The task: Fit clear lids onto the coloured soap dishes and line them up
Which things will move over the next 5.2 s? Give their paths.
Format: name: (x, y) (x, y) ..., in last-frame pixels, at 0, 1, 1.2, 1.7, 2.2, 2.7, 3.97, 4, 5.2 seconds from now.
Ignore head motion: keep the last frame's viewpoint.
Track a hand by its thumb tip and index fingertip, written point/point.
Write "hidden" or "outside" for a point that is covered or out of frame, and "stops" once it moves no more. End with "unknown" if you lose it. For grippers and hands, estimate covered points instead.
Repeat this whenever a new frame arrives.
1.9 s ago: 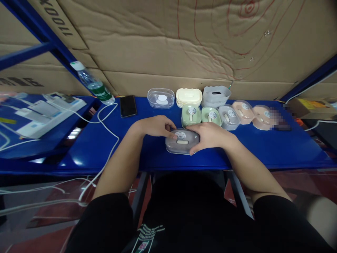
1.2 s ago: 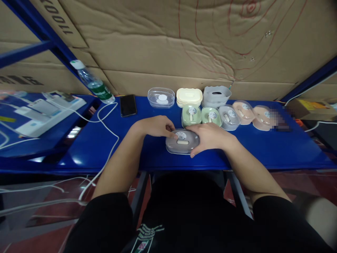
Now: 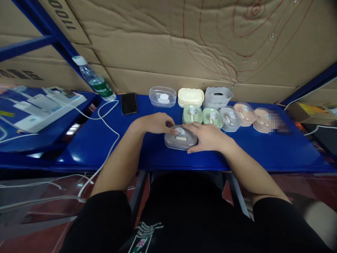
grey soap dish with clear lid: (181, 138) (173, 138) (172, 136) (173, 127) (174, 122) (173, 119) stops
cream soap dish base: (191, 96) (191, 96) (191, 96) (191, 96) (191, 96) (191, 96) (188, 95) (188, 94) (192, 108)
left hand: (178, 134)/(174, 131) (173, 128)/(174, 123) (173, 125)/(174, 116) (174, 115)/(168, 119) (179, 120)/(173, 109) (177, 115)/(170, 108) (177, 112)/(171, 105) (177, 112)/(171, 105) (196, 128)/(182, 91)
right hand: (187, 151)/(181, 125) (186, 147)/(177, 129) (183, 144)/(176, 129) (180, 141)/(173, 130) (179, 143)/(175, 125) (192, 118)/(189, 113) (189, 95)/(187, 96) (190, 94)/(187, 94) (206, 113)/(199, 117)

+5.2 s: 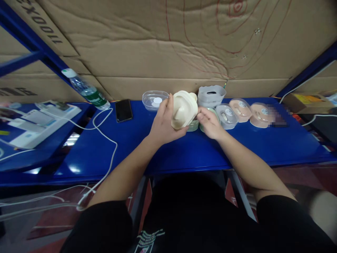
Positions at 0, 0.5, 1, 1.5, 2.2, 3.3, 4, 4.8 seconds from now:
cream soap dish base: (184, 110) (204, 146) (200, 148) (198, 145) (197, 144) (195, 149) (195, 149) hidden
grey slotted soap dish: (212, 95) (212, 95) (212, 94) (218, 88) (226, 80) (198, 131) (195, 135) (192, 142)
left hand: (191, 130)/(173, 94) (197, 159)/(205, 143) (197, 165)/(200, 146) (195, 160)/(200, 141) (197, 157)/(201, 134) (193, 146)/(196, 116) (195, 152)/(195, 122) (189, 155)/(195, 131)
right hand: (198, 114)/(193, 118) (213, 100)/(212, 101) (213, 104)/(208, 104) (216, 102)/(209, 101) (231, 90)/(232, 83) (195, 123)/(192, 119) (201, 150)/(189, 125) (200, 157)/(190, 137)

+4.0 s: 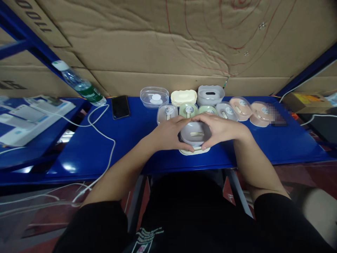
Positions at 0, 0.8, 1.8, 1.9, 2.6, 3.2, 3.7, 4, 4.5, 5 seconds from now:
grey slotted soap dish: (195, 134) (192, 141) (192, 143) (192, 143) (191, 142) (188, 142) (187, 143) (187, 144) (184, 144) (181, 144)
left hand: (194, 151)/(195, 121) (188, 154)/(195, 129) (185, 155)/(195, 118) (186, 155)/(194, 117) (185, 154)/(191, 121) (183, 158)/(189, 120) (179, 157)/(186, 127) (182, 162)/(186, 129) (178, 122)/(179, 111) (157, 104)/(152, 99)
right hand: (201, 149)/(188, 123) (199, 156)/(189, 135) (199, 160)/(187, 129) (198, 159)/(187, 130) (194, 158)/(186, 132) (193, 160)/(181, 129) (196, 160)/(182, 132) (196, 161)/(182, 132) (194, 162)/(182, 131) (190, 160)/(179, 131)

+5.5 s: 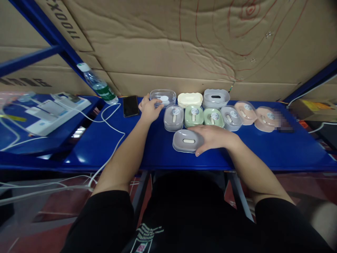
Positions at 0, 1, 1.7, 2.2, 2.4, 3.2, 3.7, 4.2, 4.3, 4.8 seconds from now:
clear lid with sticker: (163, 98) (161, 97) (173, 85) (204, 105) (204, 111) (189, 120) (188, 132) (188, 135) stops
left hand: (164, 105)/(160, 103) (164, 102)/(160, 103) (173, 100)/(168, 100) (193, 121)/(191, 116) (194, 132)/(194, 123) (180, 131)/(189, 102) (184, 145)/(192, 118) (181, 149)/(190, 124) (180, 151)/(190, 127) (176, 148)/(189, 130)
right hand: (195, 157)/(185, 131) (195, 156)/(185, 130) (189, 134)/(188, 108) (188, 128)/(224, 84) (187, 133)/(214, 89) (194, 146)/(186, 107) (194, 152)/(185, 123) (194, 154)/(187, 130) stops

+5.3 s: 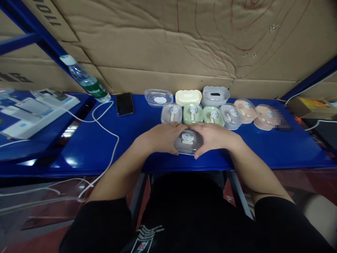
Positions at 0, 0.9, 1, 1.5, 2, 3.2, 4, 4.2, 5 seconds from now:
grey slotted soap dish: (188, 142) (185, 146) (185, 146) (167, 147) (145, 128) hidden (144, 117) stops
clear lid with sticker: (188, 139) (184, 144) (184, 144) (167, 146) (145, 127) hidden (144, 115) stops
cream soap dish base: (189, 97) (189, 97) (189, 97) (189, 97) (189, 97) (191, 96) (193, 95) (192, 95) (193, 114)
left hand: (177, 152)/(188, 130) (176, 159)/(184, 135) (181, 159)/(185, 136) (169, 159)/(174, 139) (154, 137)/(151, 124) (192, 105)/(191, 88) (198, 101)/(197, 98) (196, 96)/(195, 96) (175, 101)/(173, 109)
right hand: (194, 157)/(184, 130) (191, 150)/(193, 141) (189, 149)/(194, 141) (185, 148)/(186, 137) (185, 146)/(186, 136) (185, 145)/(183, 131) (185, 143)/(182, 132) (185, 143)/(183, 132) (186, 137)/(191, 102)

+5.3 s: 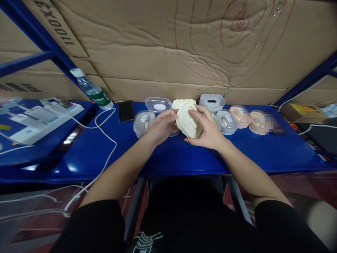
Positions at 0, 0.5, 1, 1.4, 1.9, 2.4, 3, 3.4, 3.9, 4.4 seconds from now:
cream soap dish base: (188, 121) (183, 149) (189, 151) (189, 151) (189, 151) (189, 151) (189, 151) (189, 151) hidden hidden
grey slotted soap dish: (212, 102) (212, 102) (212, 102) (212, 102) (213, 103) (215, 98) (190, 116) (193, 142) (191, 148) (191, 148)
left hand: (176, 109)/(175, 122) (179, 117)/(176, 120) (183, 127)/(182, 123) (184, 130)/(183, 125) (187, 137)/(186, 129) (187, 137)/(186, 129) (192, 136)/(183, 101) (186, 155)/(196, 128) (184, 160)/(195, 138) (186, 162)/(194, 140)
right hand: (185, 142)/(185, 110) (189, 167)/(178, 148) (196, 123)/(195, 117) (214, 110)/(211, 105) (217, 111)/(213, 110) (219, 107)/(216, 106) (194, 131)/(192, 127) (224, 107)/(221, 120) (193, 131)/(210, 130) (188, 146)/(201, 141)

